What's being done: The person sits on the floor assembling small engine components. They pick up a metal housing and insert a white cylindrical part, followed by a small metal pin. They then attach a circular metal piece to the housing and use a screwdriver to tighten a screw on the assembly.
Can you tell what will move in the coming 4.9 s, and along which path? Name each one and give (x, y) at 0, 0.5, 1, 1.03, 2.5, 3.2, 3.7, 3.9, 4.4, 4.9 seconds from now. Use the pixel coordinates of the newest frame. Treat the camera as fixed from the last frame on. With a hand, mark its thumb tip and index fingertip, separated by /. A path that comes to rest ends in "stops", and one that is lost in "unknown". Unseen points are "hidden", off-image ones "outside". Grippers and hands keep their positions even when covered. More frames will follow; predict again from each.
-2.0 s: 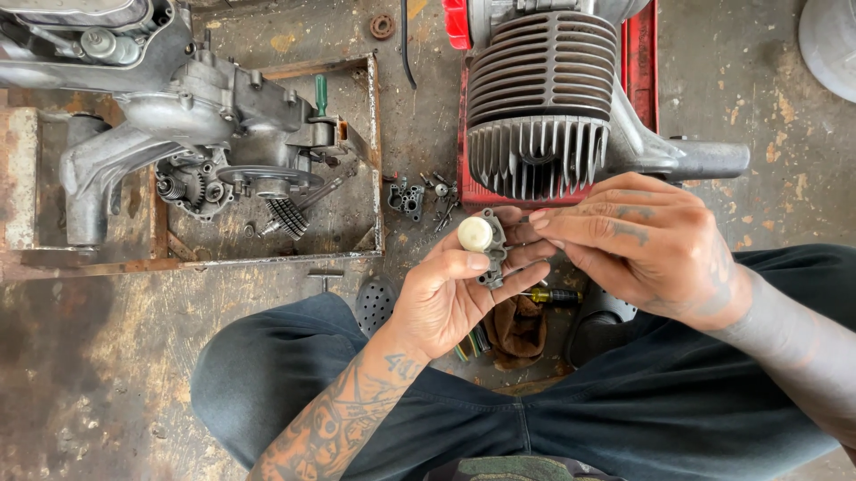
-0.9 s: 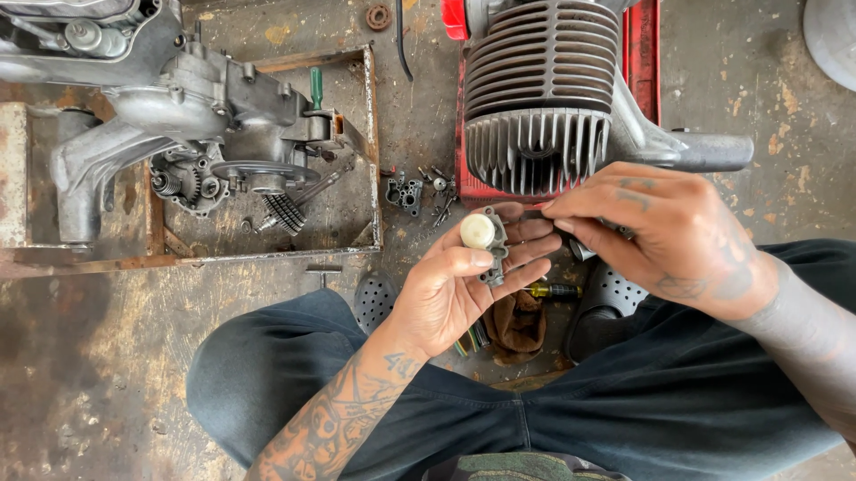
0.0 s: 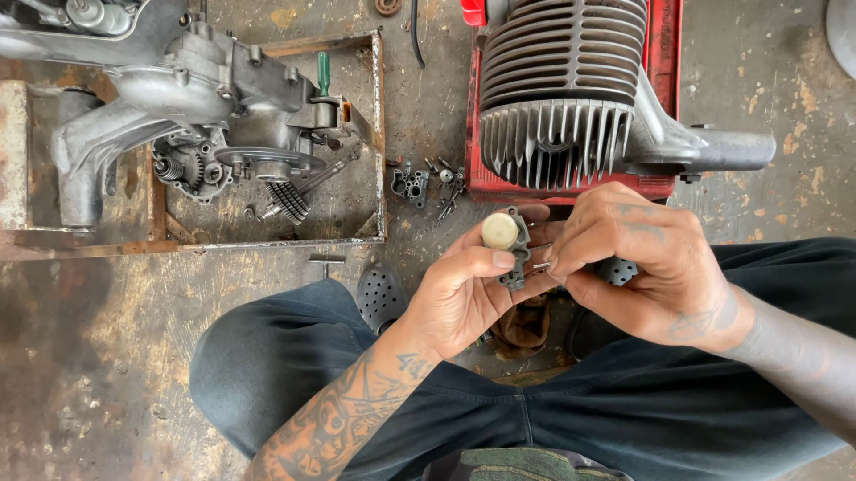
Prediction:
grey metal carburetor housing with white float: (510, 244) (513, 248) (516, 248) (516, 248) (525, 280) (531, 280) (528, 279) (526, 278) (538, 283) (555, 253)
small metal pin: (542, 266) (527, 272) (534, 269) (534, 269) (541, 294) (541, 299) (528, 305) (517, 308) (523, 318) (532, 281)
left hand: (505, 264)/(538, 209) (508, 268)/(542, 218) (519, 266)/(547, 218) (519, 266)/(546, 218) (520, 265)/(564, 235) (497, 300)/(538, 235) (504, 322)/(517, 239) (491, 320)/(522, 221) (501, 325)/(533, 222) (551, 328)/(545, 226)
right hand: (565, 281)/(562, 275) (548, 284)/(549, 273) (552, 279)/(551, 276) (552, 278)/(550, 275) (566, 284)/(526, 251) (562, 288)/(532, 253) (560, 302)/(528, 261) (568, 313)/(520, 242) (552, 319)/(513, 256) (559, 282)/(567, 207)

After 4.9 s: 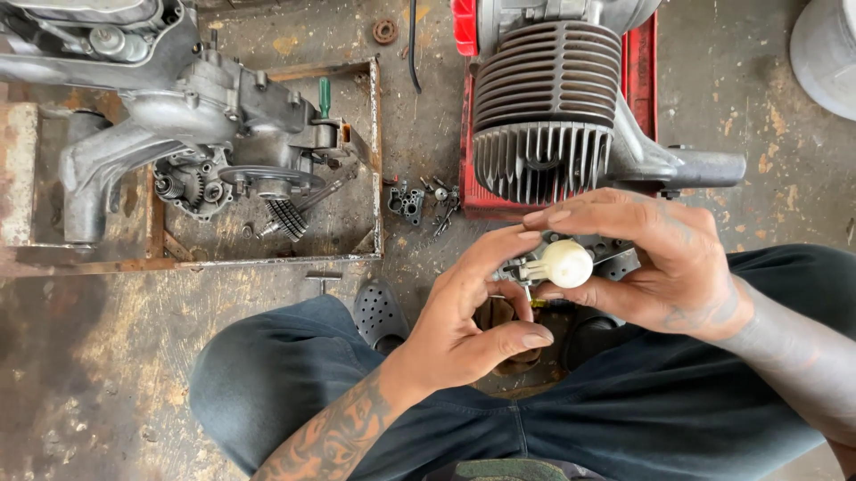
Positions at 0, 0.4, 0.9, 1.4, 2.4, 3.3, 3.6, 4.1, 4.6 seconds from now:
grey metal carburetor housing with white float: (548, 265) (544, 272) (544, 273) (542, 273) (533, 252) (532, 250) (529, 253) (531, 252) (529, 244)
small metal pin: (527, 291) (523, 294) (523, 288) (520, 282) (514, 255) (513, 250) (510, 250) (512, 250) hidden
left hand: (545, 337)/(539, 238) (541, 318)/(534, 246) (536, 306)/(536, 250) (531, 302)/(530, 250) (525, 274)/(534, 234) (512, 269)/(529, 235) (509, 268)/(529, 237) (515, 278)/(528, 240) (523, 281)/(510, 229)
right hand: (552, 292)/(560, 221) (548, 296)/(552, 239) (554, 301)/(550, 240) (552, 304)/(550, 250) (547, 286)/(549, 230) (542, 283)/(550, 231) (539, 284)/(547, 235) (543, 280)/(549, 231) (550, 273)/(552, 225)

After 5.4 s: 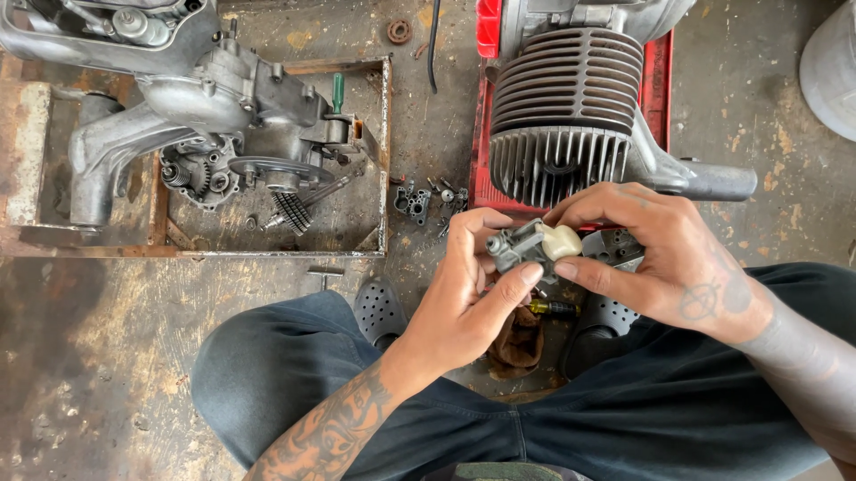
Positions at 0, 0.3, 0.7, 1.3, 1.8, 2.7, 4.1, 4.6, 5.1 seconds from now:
grey metal carburetor housing with white float: (530, 247) (529, 244) (529, 246) (529, 246) (530, 244) (532, 258) (307, 189) (334, 196) (360, 190)
left hand: (529, 277)/(509, 221) (527, 270)/(509, 221) (525, 271)/(512, 222) (529, 273)/(515, 224) (527, 272)/(513, 225) (507, 255)/(521, 245) (286, 198)/(309, 172) (327, 192)/(327, 185) (374, 187)/(364, 187)
right hand: (570, 275)/(565, 228) (580, 268)/(571, 229) (572, 278)/(566, 235) (573, 281)/(561, 238) (580, 274)/(564, 229) (553, 290)/(542, 225) (514, 312)/(514, 313) (479, 277)/(477, 259) (468, 289)/(463, 262)

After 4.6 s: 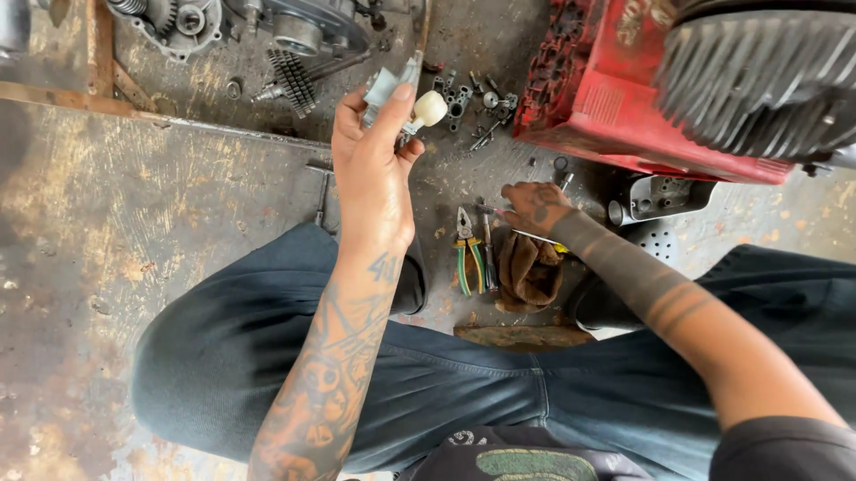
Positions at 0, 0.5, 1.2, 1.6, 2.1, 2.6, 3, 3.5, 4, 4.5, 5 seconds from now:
grey metal carburetor housing with white float: (400, 104) (427, 99) (406, 75) (442, 72) (448, 68) (448, 76) (451, 79) (451, 83) (451, 85) stops
left hand: (397, 97)/(386, 84) (455, 99)/(428, 94) (418, 95)/(397, 62) (448, 94)/(435, 56) (456, 90)/(442, 53) (459, 93)/(438, 63) (460, 95)/(442, 65) (459, 99)/(442, 69) (459, 101)/(443, 70) (462, 105)/(445, 75) (461, 107)/(443, 78)
right hand: (509, 217)/(509, 195) (489, 225)/(489, 194) (494, 219)/(492, 190) (498, 170)/(498, 141) (479, 138)/(491, 112) (494, 142)/(512, 111) (490, 152)/(505, 118) (489, 152)/(505, 112) (494, 146)/(501, 117) (489, 147)/(502, 120) (491, 148)/(504, 110)

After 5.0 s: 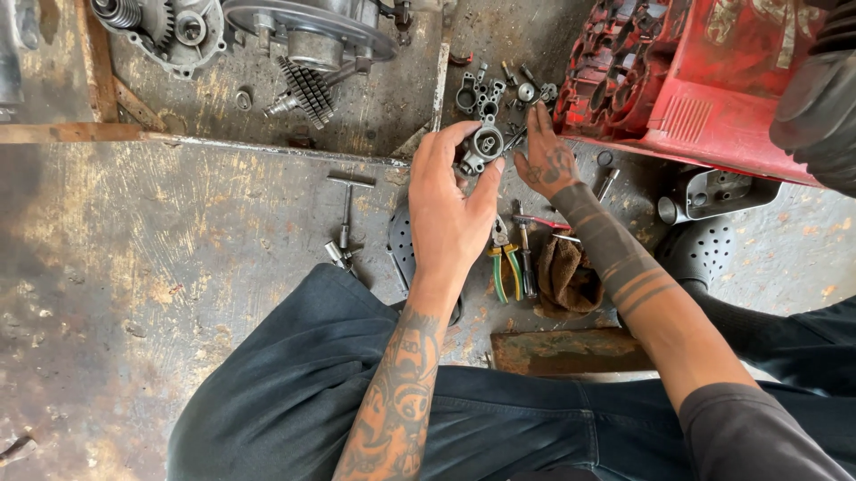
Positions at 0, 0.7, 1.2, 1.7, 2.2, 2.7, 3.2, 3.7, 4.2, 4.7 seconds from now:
grey metal carburetor housing with white float: (486, 144) (462, 140) (467, 132) (461, 177) (457, 185) (502, 187) (515, 194) (600, 243) (657, 288) (671, 317)
round metal mesh filter disc: (548, 92) (519, 167) (822, 438) outside outside outside outside outside (828, 398) outside
left hand: (497, 164)/(474, 128) (481, 156)/(451, 121) (490, 151)/(454, 113) (479, 204)/(454, 163) (483, 205)/(450, 168) (526, 211)/(495, 172) (536, 218)/(509, 178) (623, 267)/(606, 216) (666, 318)/(669, 266) (687, 339)/(701, 288)
right hand: (519, 152)/(533, 107) (524, 168)/(521, 151) (671, 281)/(679, 247) outside outside outside/(833, 303) outside/(812, 290) (793, 311)/(748, 286) (705, 322)/(696, 296) (714, 318)/(709, 310)

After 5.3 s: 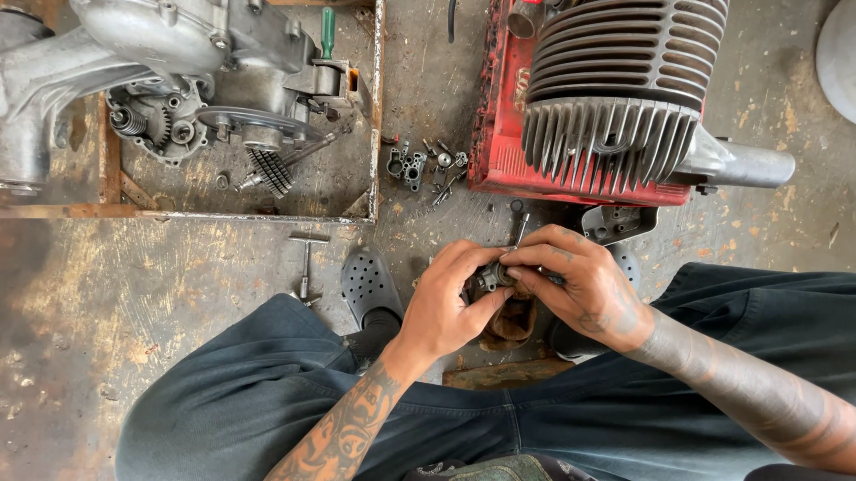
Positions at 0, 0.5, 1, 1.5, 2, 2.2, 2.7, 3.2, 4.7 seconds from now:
grey metal carburetor housing with white float: (491, 277) (487, 275) (485, 278) (485, 281) (481, 268) (482, 245) (484, 255) (492, 260) (375, 158)
round metal mesh filter disc: (506, 271) (501, 270) (500, 273) (498, 276) (495, 263) (486, 242) (494, 249) (499, 256) (376, 156)
left hand: (512, 294)/(509, 254) (506, 289)/(502, 253) (508, 290)/(504, 255) (507, 294)/(503, 259) (501, 282)/(498, 246) (498, 263)/(483, 224) (498, 272)/(490, 241) (499, 277)/(495, 249) (388, 167)/(360, 148)
right hand: (513, 272)/(507, 264) (510, 280)/(506, 259) (509, 281)/(502, 263) (509, 282)/(496, 275) (513, 272)/(494, 254) (518, 275)/(515, 227) (515, 286)/(509, 253) (529, 284)/(536, 242) (434, 231)/(442, 217)

